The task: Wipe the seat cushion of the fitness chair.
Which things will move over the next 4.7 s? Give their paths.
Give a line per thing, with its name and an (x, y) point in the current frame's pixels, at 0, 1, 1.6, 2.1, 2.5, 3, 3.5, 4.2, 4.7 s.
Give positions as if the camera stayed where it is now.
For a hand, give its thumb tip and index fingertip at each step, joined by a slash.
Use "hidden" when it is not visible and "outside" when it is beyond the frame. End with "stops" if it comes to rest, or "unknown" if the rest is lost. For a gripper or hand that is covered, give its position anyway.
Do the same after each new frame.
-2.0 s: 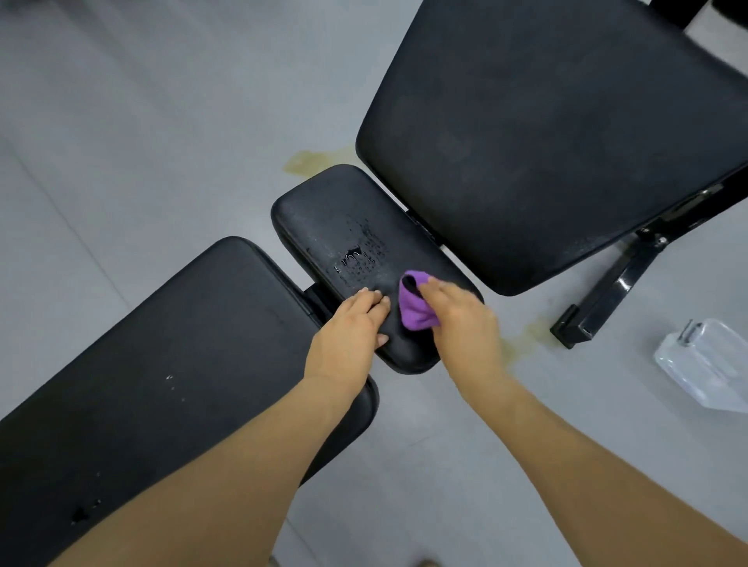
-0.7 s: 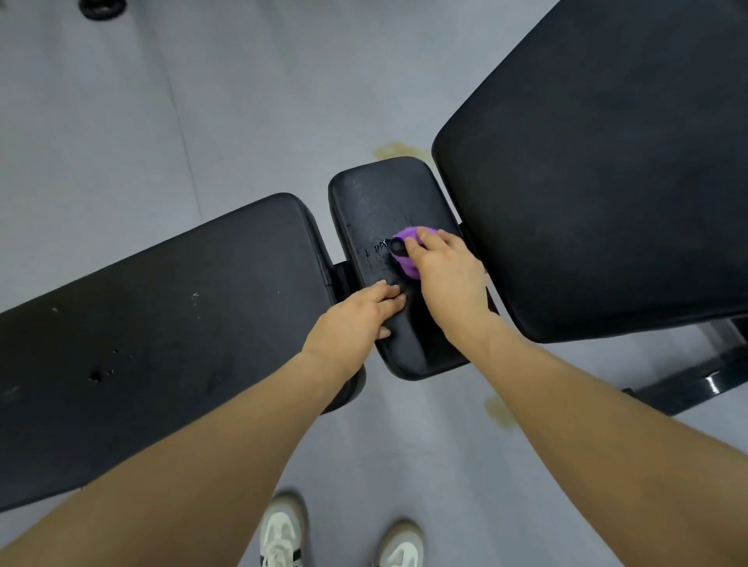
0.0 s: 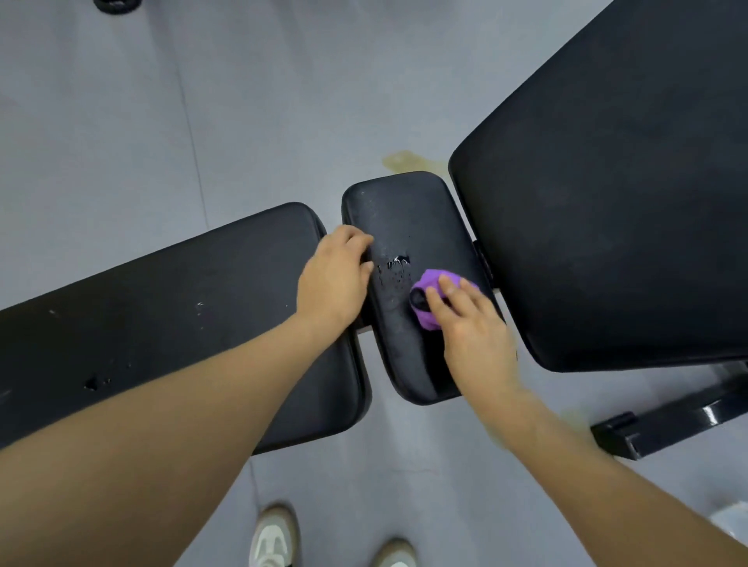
purple cloth with black trim: (434, 298) (406, 248) (359, 194) (371, 240) (373, 282) (369, 289) (393, 306) (405, 293) (397, 299)
left hand: (369, 256)/(370, 234) (370, 260)/(373, 237) (350, 255)/(356, 227) (318, 260)/(318, 223) (318, 259)/(318, 222) (318, 253)/(319, 226) (323, 277)/(316, 237) (346, 317)/(325, 262) (343, 317)/(324, 263)
right hand: (455, 317)/(435, 300) (425, 274)/(407, 244) (374, 192)/(364, 184) (383, 248)/(372, 229) (394, 309)/(367, 284) (389, 316)/(364, 289) (419, 329)/(390, 300) (434, 315)/(400, 283) (426, 322)/(394, 284)

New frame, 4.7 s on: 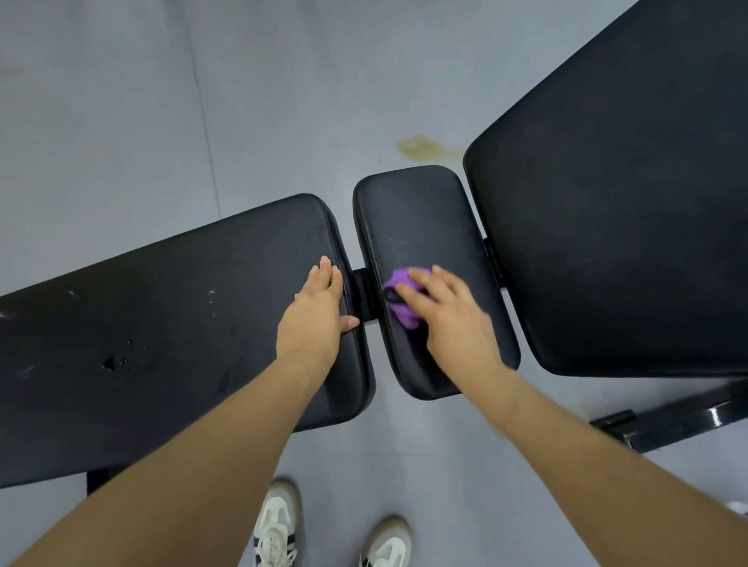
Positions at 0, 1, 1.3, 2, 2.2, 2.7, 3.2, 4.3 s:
purple cloth with black trim: (404, 297) (419, 320) (416, 356) (392, 376) (417, 387) (423, 338) (450, 335) (459, 375)
left hand: (351, 312)/(334, 258) (350, 313)/(332, 258) (351, 312)/(332, 259) (353, 345)/(347, 280) (352, 348)/(351, 282) (351, 349)/(355, 283) (352, 355)/(353, 296) (404, 360)/(426, 332)
right hand: (432, 321)/(402, 282) (438, 324)/(407, 295) (444, 403)/(413, 356) (400, 420)/(386, 386) (430, 407)/(424, 363) (429, 347)/(433, 313) (454, 346)/(454, 313) (463, 379)/(454, 377)

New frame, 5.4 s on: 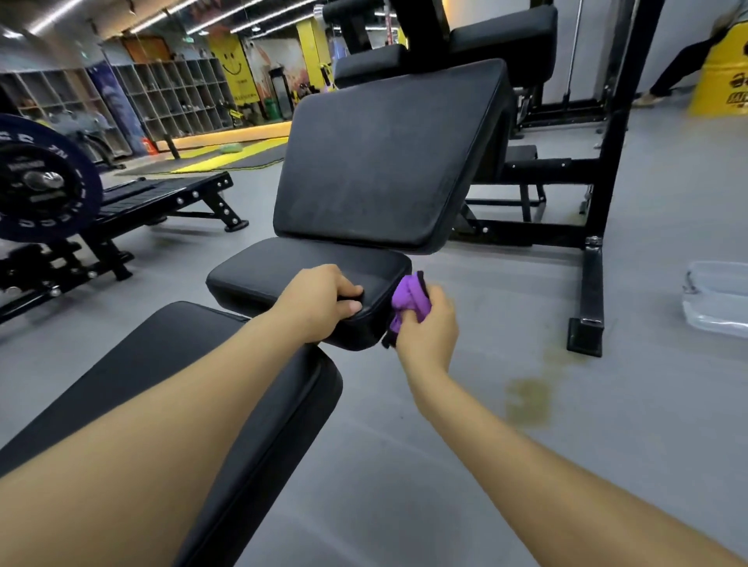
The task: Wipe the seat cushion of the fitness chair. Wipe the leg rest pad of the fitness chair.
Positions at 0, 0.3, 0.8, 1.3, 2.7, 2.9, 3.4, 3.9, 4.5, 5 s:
purple cloth with black trim: (408, 304) (425, 282) (421, 281) (412, 286) (214, 322) (178, 343) (226, 352) (184, 316) (187, 324) (187, 328)
left hand: (357, 299)/(359, 282) (358, 297)/(360, 284) (357, 297)/(359, 285) (357, 298)/(357, 288) (149, 356)/(163, 338) (115, 376)/(125, 357) (214, 355)/(223, 318) (166, 336)/(165, 309) (162, 330)/(180, 303) (165, 333)/(180, 302)
right hand: (416, 309)/(410, 294) (431, 295)/(420, 275) (431, 297)/(423, 276) (422, 300)/(411, 272) (231, 321)/(194, 309) (195, 347)/(182, 319) (262, 305)/(242, 303) (232, 341)/(233, 319) (233, 341)/(232, 324) (226, 334)/(237, 329)

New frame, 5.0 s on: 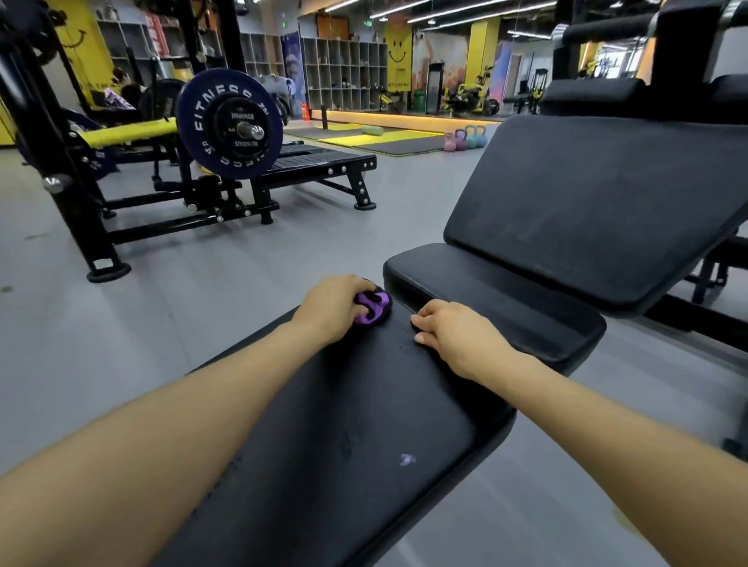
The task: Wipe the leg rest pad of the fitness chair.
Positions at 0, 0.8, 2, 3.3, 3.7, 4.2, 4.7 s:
purple cloth with black trim: (372, 307) (381, 291) (408, 306) (460, 328) (484, 371) (468, 380) (421, 356)
left hand: (356, 305)/(372, 282) (370, 290)/(378, 272) (401, 304)/(409, 281) (452, 326)/(453, 301) (481, 370)/(481, 337) (456, 384)/(468, 352) (411, 360)/(417, 329)
right hand: (414, 329)/(415, 326) (414, 348)/(413, 324) (416, 348)/(430, 327) (485, 409)/(495, 371) (513, 439)/(510, 392) (522, 397)/(492, 374) (479, 371)/(463, 371)

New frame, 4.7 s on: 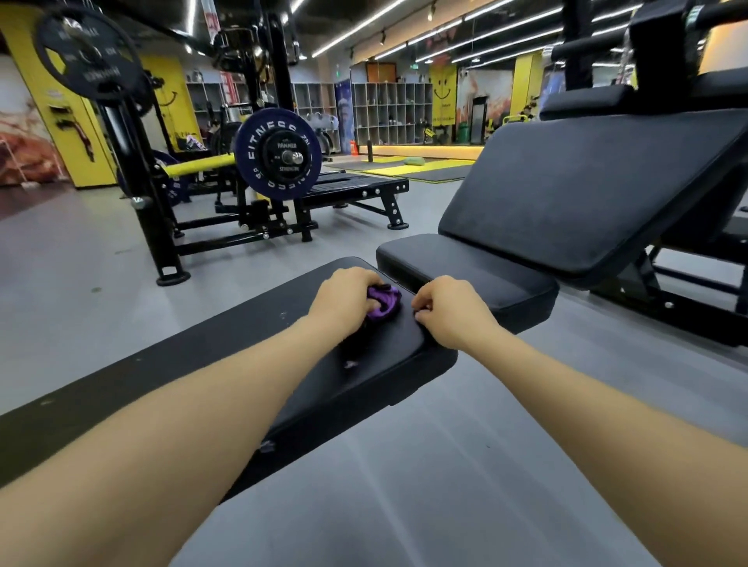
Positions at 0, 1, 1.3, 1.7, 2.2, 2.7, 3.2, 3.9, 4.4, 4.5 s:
purple cloth with black trim: (382, 302) (363, 296) (356, 277) (353, 263) (350, 262) (333, 269) (328, 275) (327, 283) (330, 292) (324, 313)
left hand: (372, 302)/(381, 281) (351, 297)/(364, 279) (346, 278)/(354, 260) (343, 266)/(352, 250) (335, 262)/(342, 252) (320, 272)/(324, 261) (317, 277)/(322, 263) (319, 282)/(328, 269) (319, 291)/(334, 277) (315, 310)/(331, 293)
right hand: (424, 310)/(414, 312) (383, 295)/(381, 290) (380, 294)/(383, 286) (373, 296)/(378, 282) (374, 294)/(377, 279) (374, 295)/(378, 282) (373, 293)/(376, 279) (379, 293)/(381, 289) stops

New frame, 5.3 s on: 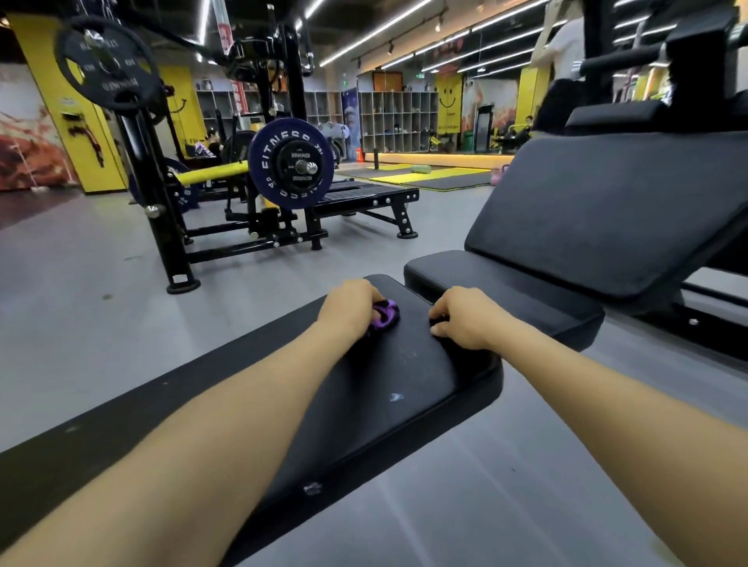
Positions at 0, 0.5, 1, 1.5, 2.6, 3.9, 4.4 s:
purple cloth with black trim: (383, 314) (412, 318) (441, 330) (463, 351) (430, 371) (388, 381) (363, 341)
left hand: (367, 314)/(381, 305) (400, 317)/(409, 303) (429, 326)/(441, 310) (454, 344)/(466, 326) (423, 360)/(432, 346) (378, 370)/(389, 350) (353, 340)/(362, 319)
right hand: (430, 327)/(429, 322) (460, 345)/(455, 335) (474, 351)/(478, 352) (482, 375)/(483, 353) (468, 387)/(473, 362) (442, 382)/(442, 357) (410, 365)/(411, 349)

